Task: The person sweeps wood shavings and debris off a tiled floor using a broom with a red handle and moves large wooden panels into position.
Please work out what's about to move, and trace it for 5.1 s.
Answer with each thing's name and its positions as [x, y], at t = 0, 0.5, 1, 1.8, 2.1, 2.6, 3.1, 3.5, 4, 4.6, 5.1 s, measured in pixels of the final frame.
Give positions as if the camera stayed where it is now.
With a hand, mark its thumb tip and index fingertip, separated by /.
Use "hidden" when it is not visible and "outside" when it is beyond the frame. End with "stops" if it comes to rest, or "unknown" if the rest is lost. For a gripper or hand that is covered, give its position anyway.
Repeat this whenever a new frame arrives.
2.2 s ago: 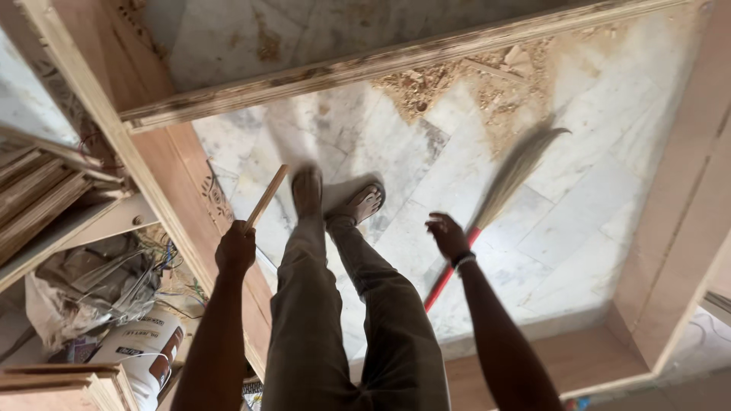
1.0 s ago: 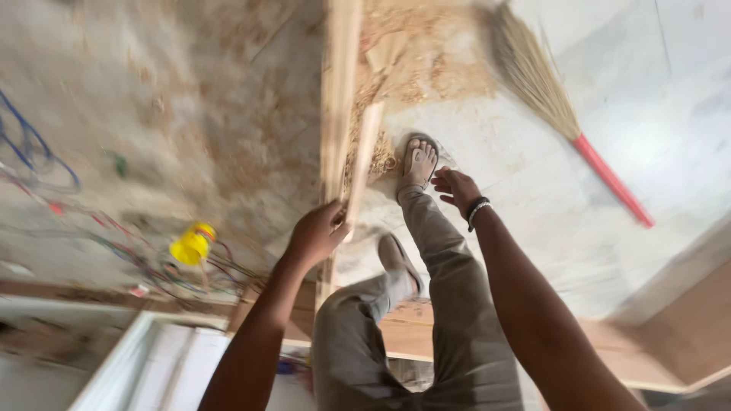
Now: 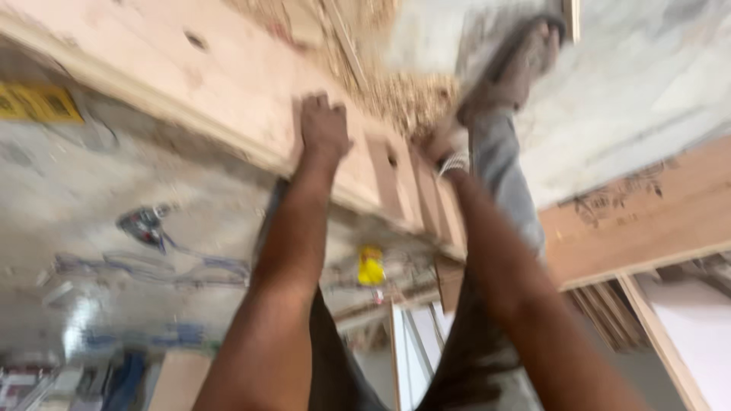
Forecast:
plywood panel with drilled holes: [228, 86] [168, 57] [175, 74] [171, 70] [154, 95] [145, 142] [152, 131] [144, 131] [107, 127] [196, 92] [297, 97]
left hand: [351, 142]/[334, 107] [354, 157]/[333, 119] [348, 170]/[327, 132] [351, 168]/[332, 134] [364, 147]/[342, 117] [358, 121]/[334, 93] [365, 116]/[342, 83] [369, 127]/[347, 95] [365, 130]/[342, 96] [384, 203]/[360, 162] [420, 239]/[405, 218]
right hand: [419, 123]/[432, 111] [378, 164]/[384, 163] [378, 177]/[382, 172] [510, 111]/[519, 97] [441, 139]/[441, 142] [395, 145]/[400, 148] [396, 141]/[405, 137] [401, 149]/[406, 147] [400, 149]/[400, 153] [424, 215]/[429, 207] [434, 263]/[449, 233]

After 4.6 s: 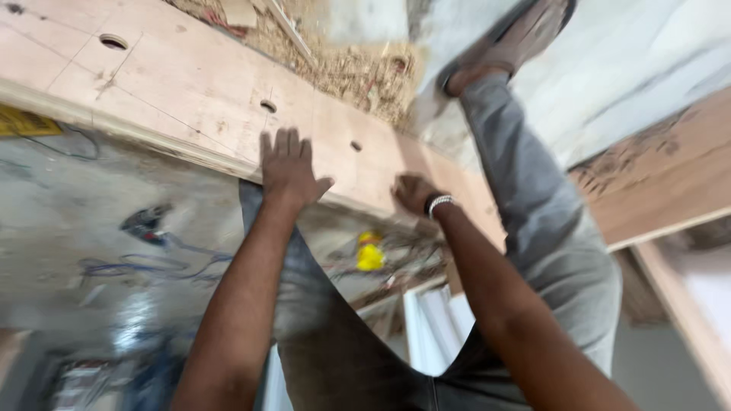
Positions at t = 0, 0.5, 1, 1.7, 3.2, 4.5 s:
plywood panel with drilled holes: [171, 86] [277, 119] [336, 125] [394, 178] [316, 172] [386, 186]
left hand: [335, 176]/[308, 135] [376, 210]/[357, 189] [460, 239]/[418, 223] [478, 236]/[463, 234] [522, 251]/[496, 236] outside
right hand: [396, 185]/[403, 177] [414, 235]/[430, 202] [465, 246]/[484, 219] [491, 257]/[503, 231] outside outside

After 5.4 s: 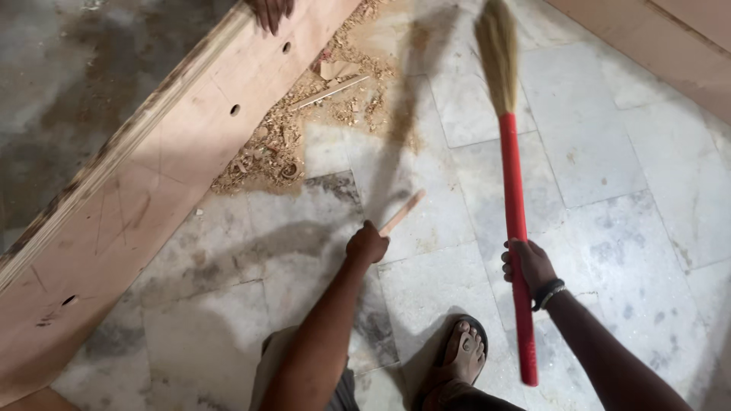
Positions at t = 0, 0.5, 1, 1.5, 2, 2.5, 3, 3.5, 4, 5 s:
grass broom with red handle: [508, 131] [494, 160] [363, 96] [508, 92] [396, 87] [295, 167] [425, 224] [281, 197] [393, 208] [308, 156]
short thin wooden stick: [399, 216] [315, 182] [279, 197] [325, 228] [290, 237] [291, 233] [322, 211] [292, 220] [328, 236] [293, 320]
left hand: [387, 242]/[370, 233] [313, 219]/[300, 220] [277, 240]/[266, 240] [314, 260]/[305, 258] [283, 265]/[273, 270] [283, 270]/[277, 272] [301, 256]/[292, 256] [277, 267]/[268, 266] [301, 282]/[291, 273] [274, 404]/[266, 396]
right hand: [514, 240]/[507, 246] [454, 234]/[454, 239] [375, 169]/[372, 174] [468, 143]/[457, 150] [403, 165]/[392, 170] [319, 242]/[318, 248] [499, 316]/[508, 328] [344, 238]/[356, 249] [499, 274]/[506, 255] [398, 166]/[408, 150]

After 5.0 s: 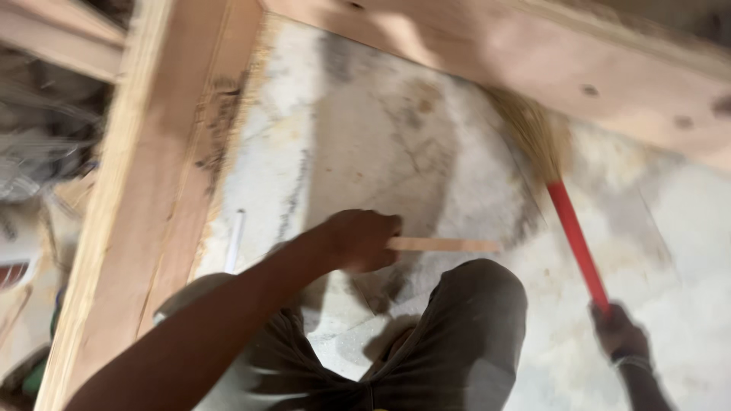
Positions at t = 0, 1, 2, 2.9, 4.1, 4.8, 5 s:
grass broom with red handle: [555, 188] [551, 205] [552, 197] stops
short thin wooden stick: [441, 244] [445, 149] [387, 183] [315, 121] [288, 185] [352, 143] [354, 143]
left hand: [392, 262]/[387, 246] [404, 205]/[386, 199] [362, 199]/[335, 211] [299, 150]/[281, 155] [271, 208]/[256, 228] [331, 157]/[312, 172] [335, 158]/[313, 174]
right hand: [585, 297]/[601, 301] [565, 293]/[590, 281] [567, 292]/[591, 281] [574, 299]/[593, 289] stops

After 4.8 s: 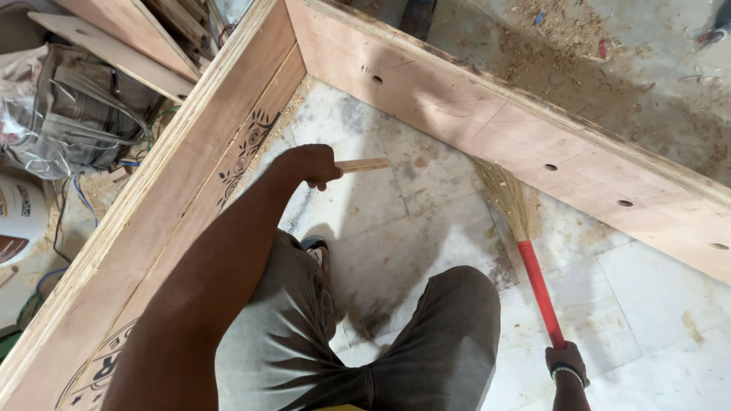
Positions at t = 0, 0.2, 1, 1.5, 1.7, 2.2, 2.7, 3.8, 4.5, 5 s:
grass broom with red handle: [527, 248] [526, 248] [508, 267] [369, 258] [408, 204] [486, 229] [594, 254] [556, 375] outside outside
short thin wooden stick: [359, 166] [361, 167] [355, 183] [335, 231] [333, 219] [346, 249] [373, 256] [348, 258] [339, 216] [404, 187]
left hand: [340, 174]/[323, 185] [343, 176]/[323, 187] [330, 193]/[314, 196] [301, 243]/[291, 247] [303, 239]/[292, 238] [316, 253]/[298, 257] [346, 255]/[331, 256] [323, 256]/[307, 256] [321, 216]/[306, 212] [376, 193]/[363, 186]
right hand: [545, 345]/[560, 339] [545, 343]/[560, 334] [535, 361]/[543, 347] [449, 280]/[446, 267] [465, 249]/[474, 241] [511, 309]/[520, 313] [592, 295]/[606, 313] outside outside outside

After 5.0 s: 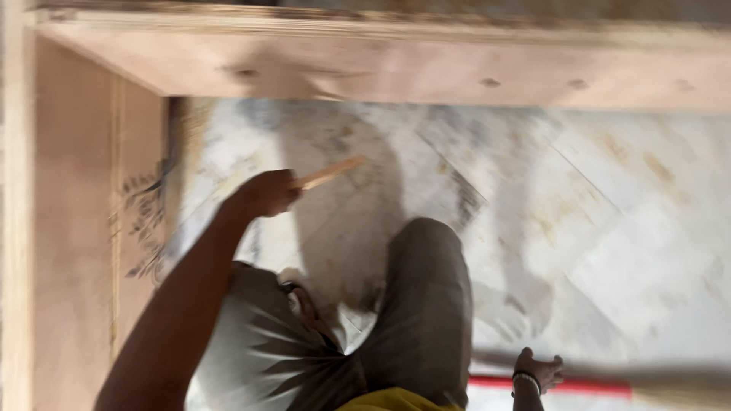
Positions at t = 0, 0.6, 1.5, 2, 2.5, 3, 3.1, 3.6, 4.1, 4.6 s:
short thin wooden stick: [327, 174] [233, 254] [212, 339] [211, 352] [175, 266] [34, 276] [38, 266] [42, 259] [46, 266] outside
plywood panel with drilled holes: [468, 63] [443, 60] [448, 66] [427, 79] [436, 97] [378, 83] [369, 82] [352, 82] [294, 161] [294, 161]
left hand: [301, 194]/[288, 192] [219, 285]/[212, 292] [197, 380]/[195, 391] [201, 395]/[198, 401] [193, 332]/[192, 320] [70, 313]/[54, 318] [74, 309]/[65, 315] [78, 301]/[63, 306] [80, 305]/[64, 306] [43, 378]/[37, 381]
right hand: [524, 344]/[558, 356] [389, 82]/[391, 18] [407, 73]/[413, 33] [366, 79]/[380, 21] [379, 116]/[388, 39] [316, 71]/[326, 40] [321, 72]/[331, 47] [312, 65]/[320, 35] [250, 242]/[250, 220] [157, 273]/[143, 248]

